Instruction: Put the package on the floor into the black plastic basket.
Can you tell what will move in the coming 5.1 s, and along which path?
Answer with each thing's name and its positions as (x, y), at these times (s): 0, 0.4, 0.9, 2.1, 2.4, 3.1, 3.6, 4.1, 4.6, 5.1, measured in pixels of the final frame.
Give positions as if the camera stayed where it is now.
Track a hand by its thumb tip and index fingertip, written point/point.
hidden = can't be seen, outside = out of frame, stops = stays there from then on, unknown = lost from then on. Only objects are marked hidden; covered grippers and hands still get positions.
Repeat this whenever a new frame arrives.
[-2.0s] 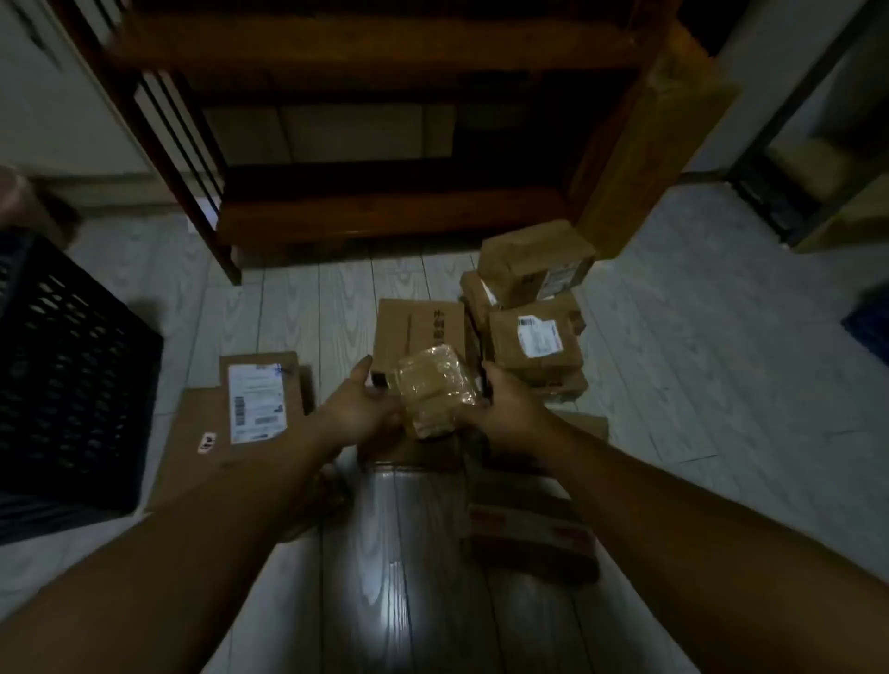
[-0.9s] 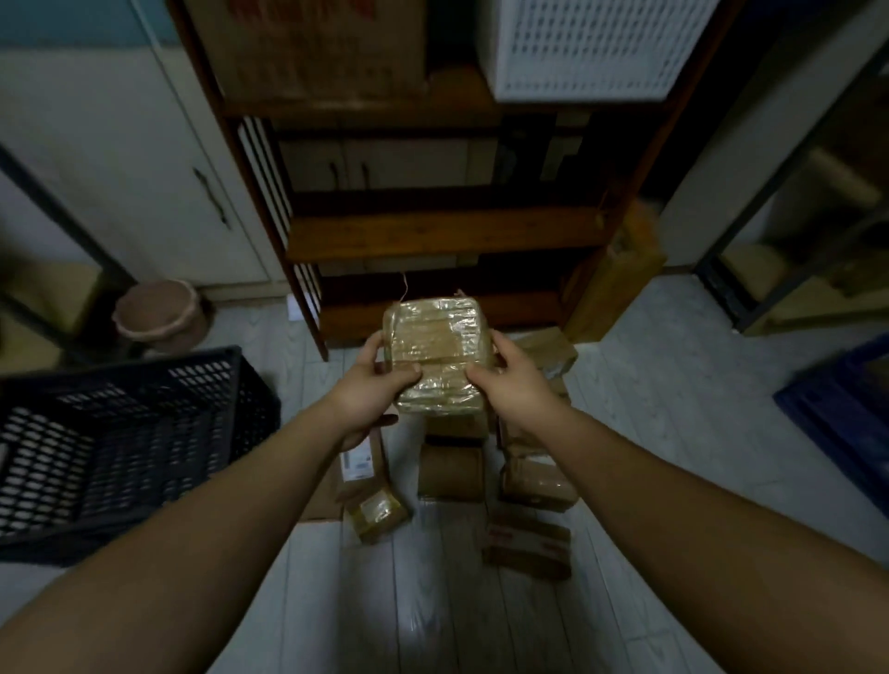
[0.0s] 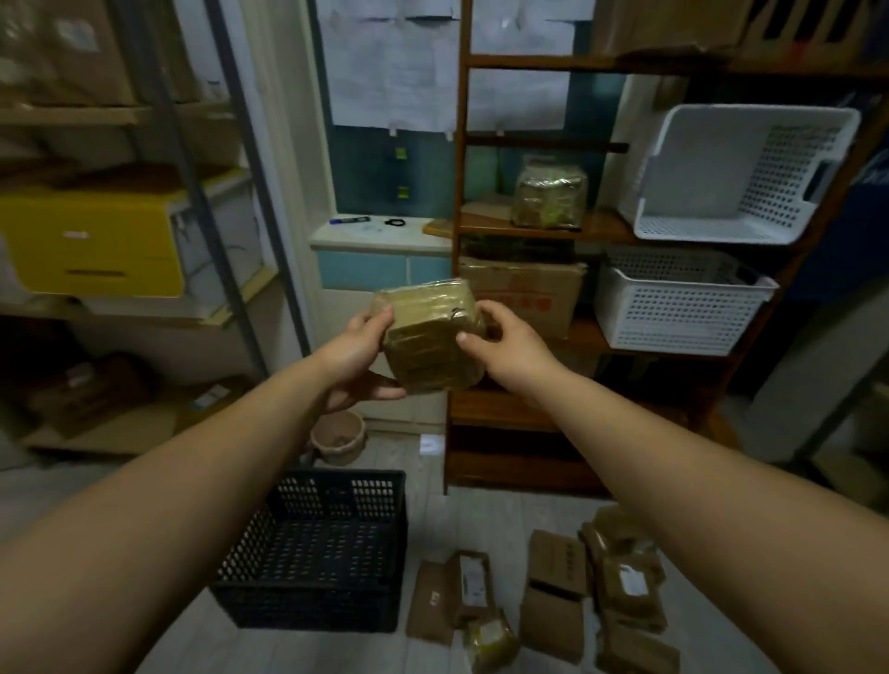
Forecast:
small tape-wrapped parcel: (431, 335) (292, 336) (267, 367) (299, 519) (300, 528) (287, 522) stops
left hand: (395, 306)/(396, 311) (253, 312)/(261, 309) (244, 340)/(251, 339) (294, 533)/(292, 510) (292, 540)/(292, 525) (284, 543)/(282, 518) (276, 499)/(272, 480) (246, 445)/(253, 414) (369, 447)/(380, 395) (630, 531)/(626, 471)
right hand: (460, 332)/(468, 298) (301, 319)/(332, 317) (289, 347)/(301, 361) (297, 538)/(309, 507) (296, 546)/(310, 517) (287, 526)/(293, 516) (304, 503)/(326, 492) (314, 441)/(350, 422) (483, 505)/(538, 474) (858, 635)/outside

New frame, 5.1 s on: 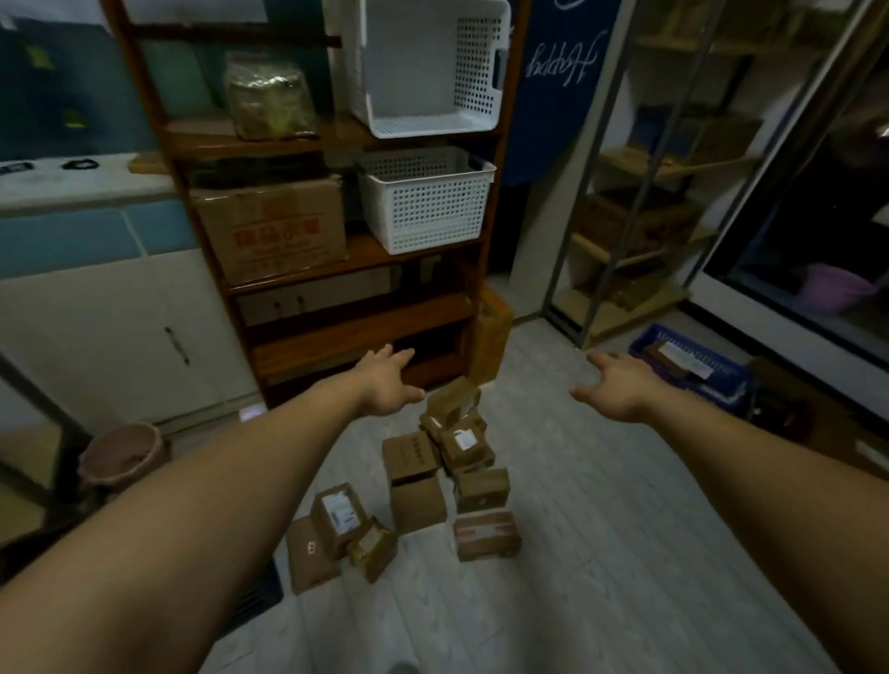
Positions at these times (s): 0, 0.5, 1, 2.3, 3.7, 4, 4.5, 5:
long cardboard box with blue-white label: (482, 489) (482, 489) (482, 489) (486, 388) (39, 352) outside outside (33, 501)
left hand: (425, 388)/(412, 344) (461, 363)/(444, 344) (483, 425)/(466, 419) (461, 382)/(466, 384) outside outside outside outside
right hand: (566, 383)/(590, 349) (551, 350)/(564, 335) (532, 407)/(533, 396) (509, 366)/(505, 367) (98, 378)/(100, 304) (27, 394)/(38, 334) outside/(19, 395) (58, 488)/(89, 472)

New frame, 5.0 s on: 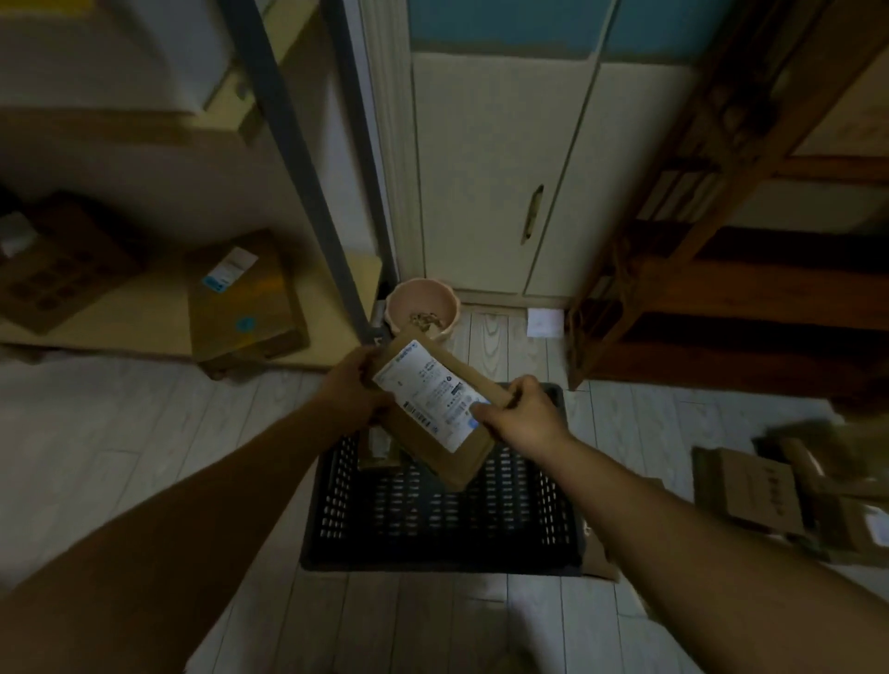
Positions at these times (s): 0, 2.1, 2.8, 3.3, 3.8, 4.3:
long cardboard box with blue-white label: (435, 404) (380, 506) stops
left hand: (393, 397)/(382, 352) (370, 504)/(378, 455) (380, 511)/(377, 455) (350, 592)/(306, 486) unknown
right hand: (472, 409)/(499, 395) (390, 523)/(395, 483) (412, 514)/(419, 472) (531, 537)/(551, 489) unknown

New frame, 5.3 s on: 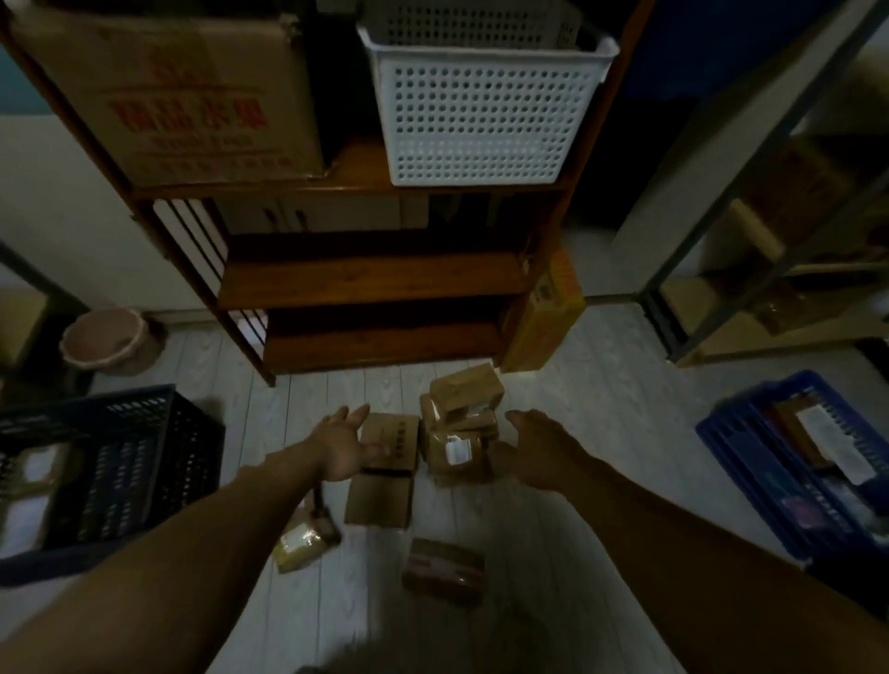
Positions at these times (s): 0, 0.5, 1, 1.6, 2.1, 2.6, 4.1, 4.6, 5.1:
taped cardboard box with torn white label: (456, 452) (456, 452) (452, 454) (399, 402) (147, 364) outside outside (38, 457) (39, 465)
left hand: (391, 444)/(367, 396) (437, 464)/(424, 447) (441, 467)/(439, 459) (368, 432)/(357, 403) (36, 446)/(16, 374) outside outside (11, 467)/(12, 452) (8, 456)/(1, 433)
right hand: (492, 442)/(507, 417) (465, 461)/(472, 442) (462, 465)/(467, 453) (426, 419)/(441, 390) (181, 393)/(222, 328) outside outside/(22, 442) (24, 482)/(74, 435) (35, 471)/(59, 447)

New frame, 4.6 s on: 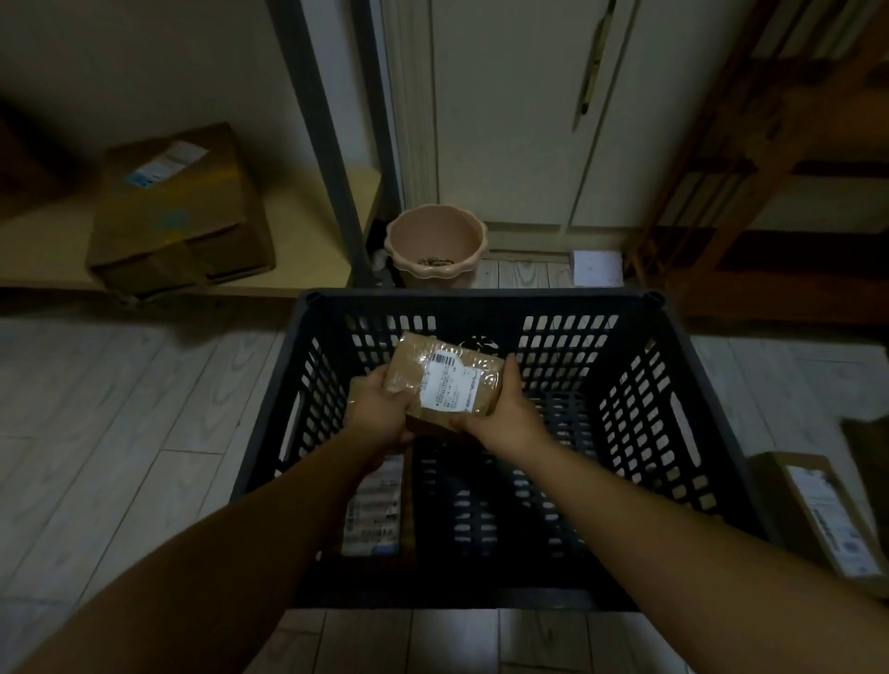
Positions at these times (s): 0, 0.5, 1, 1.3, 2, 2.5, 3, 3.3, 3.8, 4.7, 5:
taped cardboard box with torn white label: (444, 382) (450, 395) (454, 398) (465, 402) (452, 411) stops
left hand: (412, 391)/(399, 367) (422, 368)/(396, 330) (436, 404)/(422, 366) (409, 458)/(394, 399) (394, 486)/(393, 416) (394, 485)/(393, 415) (329, 277)/(294, 178) unknown
right hand: (448, 420)/(504, 353) (462, 404)/(480, 370) (447, 449)/(459, 377) (466, 443)/(470, 387) (466, 451)/(458, 398) (465, 458)/(456, 392) (650, 212)/(650, 160) unknown

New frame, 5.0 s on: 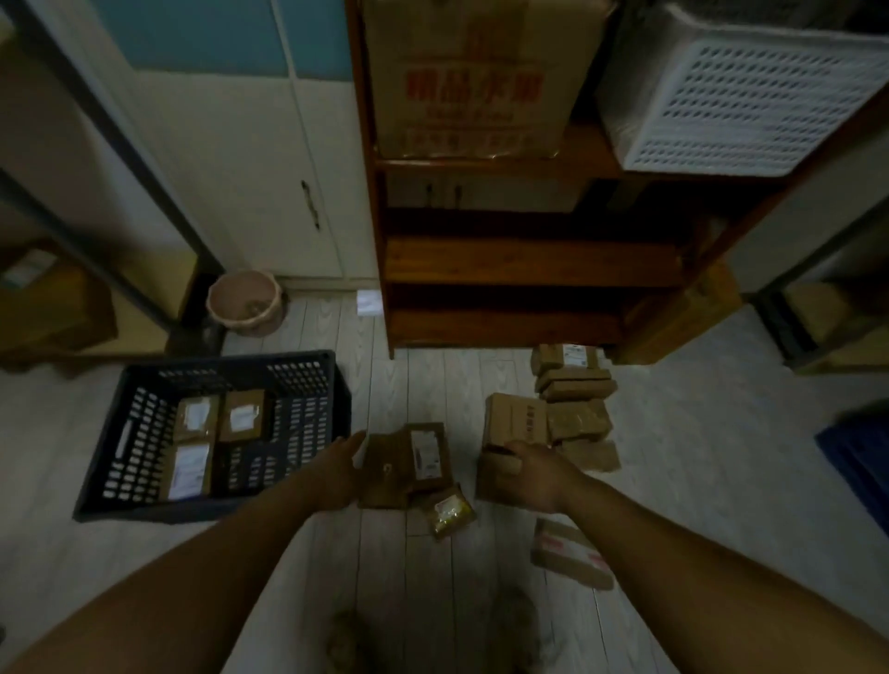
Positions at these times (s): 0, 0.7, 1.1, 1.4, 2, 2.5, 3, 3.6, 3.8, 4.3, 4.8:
cardboard box with yellow tape: (449, 513) (446, 516) (443, 527) (418, 486) (265, 408) outside (103, 384) (227, 447) (235, 455) stops
left hand: (384, 476)/(373, 435) (428, 480)/(415, 492) (429, 510)/(431, 514) (401, 503)/(397, 483) (217, 443)/(218, 408) outside (8, 398)/(34, 365) (191, 444)/(200, 438) (203, 452)/(209, 453) (202, 465)/(211, 448) (208, 468)/(214, 442)
right hand: (492, 477)/(502, 465) (451, 480)/(462, 472) (453, 495)/(464, 499) (429, 484)/(438, 464) (269, 439)/(294, 375) outside outside/(78, 343) (192, 477)/(213, 431) (209, 479)/(223, 447) (208, 484)/(225, 442) (206, 483)/(229, 441)

